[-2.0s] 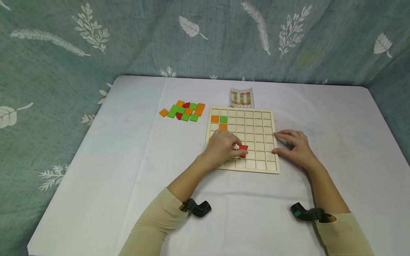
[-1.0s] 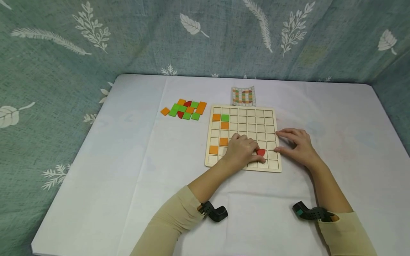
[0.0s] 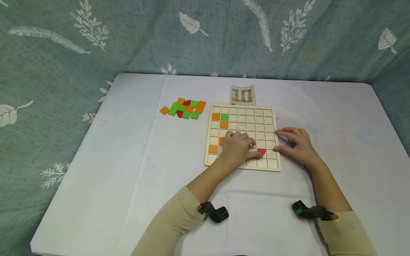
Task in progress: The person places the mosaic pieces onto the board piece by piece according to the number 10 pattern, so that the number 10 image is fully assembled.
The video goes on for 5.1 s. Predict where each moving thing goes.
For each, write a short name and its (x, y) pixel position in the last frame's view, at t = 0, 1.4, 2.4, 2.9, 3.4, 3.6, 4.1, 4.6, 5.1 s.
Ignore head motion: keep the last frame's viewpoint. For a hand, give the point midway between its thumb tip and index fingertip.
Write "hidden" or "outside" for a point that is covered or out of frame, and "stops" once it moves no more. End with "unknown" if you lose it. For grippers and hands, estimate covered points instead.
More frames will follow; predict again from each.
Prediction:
green square tile: (186, 115) hidden (188, 122) (196, 129) (211, 131) (216, 131) (223, 132) stops
left hand: (250, 151) (190, 118) (181, 123) (188, 130) (203, 133) (208, 132) (215, 132) (216, 132) (211, 129)

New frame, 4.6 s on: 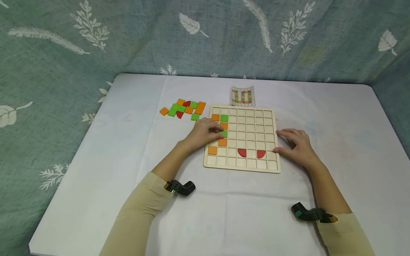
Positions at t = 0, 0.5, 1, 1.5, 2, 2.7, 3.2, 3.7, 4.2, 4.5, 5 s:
green square tile: (195, 117) (195, 117) (195, 117) (196, 118) (199, 128) (211, 139) (220, 150) stops
left hand: (216, 133) (210, 130) (192, 119) (187, 119) (189, 129) (202, 141) (211, 151) (212, 151) (200, 135) (191, 123) (184, 110)

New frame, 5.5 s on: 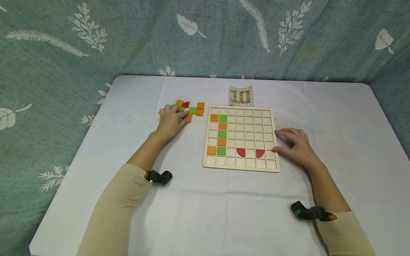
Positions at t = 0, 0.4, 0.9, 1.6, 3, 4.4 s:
orange square tile: (189, 117) (192, 125) (200, 133) (227, 147) (231, 151) (231, 151)
left hand: (183, 116) (185, 124) (192, 134) (219, 148) (205, 131) (190, 120)

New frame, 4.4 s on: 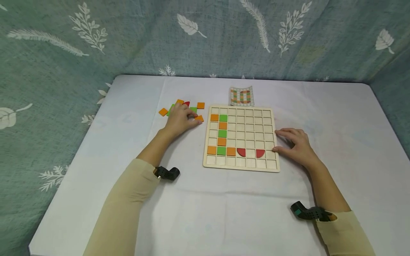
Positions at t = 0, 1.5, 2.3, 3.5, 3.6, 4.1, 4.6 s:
orange square tile: (199, 119) (221, 139) (246, 151) (251, 153) stops
left hand: (191, 120) (213, 140) (238, 152) (237, 150) (234, 149) (217, 142) (195, 126)

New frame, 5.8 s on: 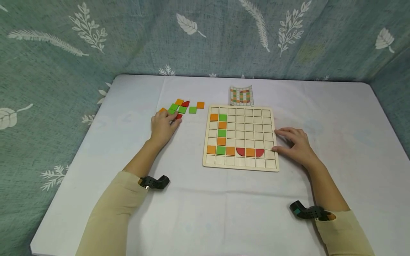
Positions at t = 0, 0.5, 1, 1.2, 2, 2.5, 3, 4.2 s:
red quarter-circle tile: (179, 117) (182, 123) (188, 126) (193, 126) (220, 125) (233, 119) (242, 119) (241, 120)
left hand: (173, 116) (177, 124) (182, 128) (187, 128) (214, 126) (227, 120) (236, 119) (213, 112)

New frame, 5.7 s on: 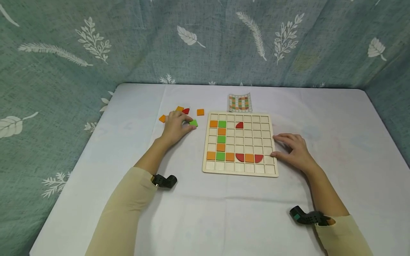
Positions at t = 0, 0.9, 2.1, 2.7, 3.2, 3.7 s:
green square tile: (193, 124) (221, 136) (240, 148) stops
left hand: (187, 124) (214, 137) (232, 148) (212, 135) (190, 124) (175, 117)

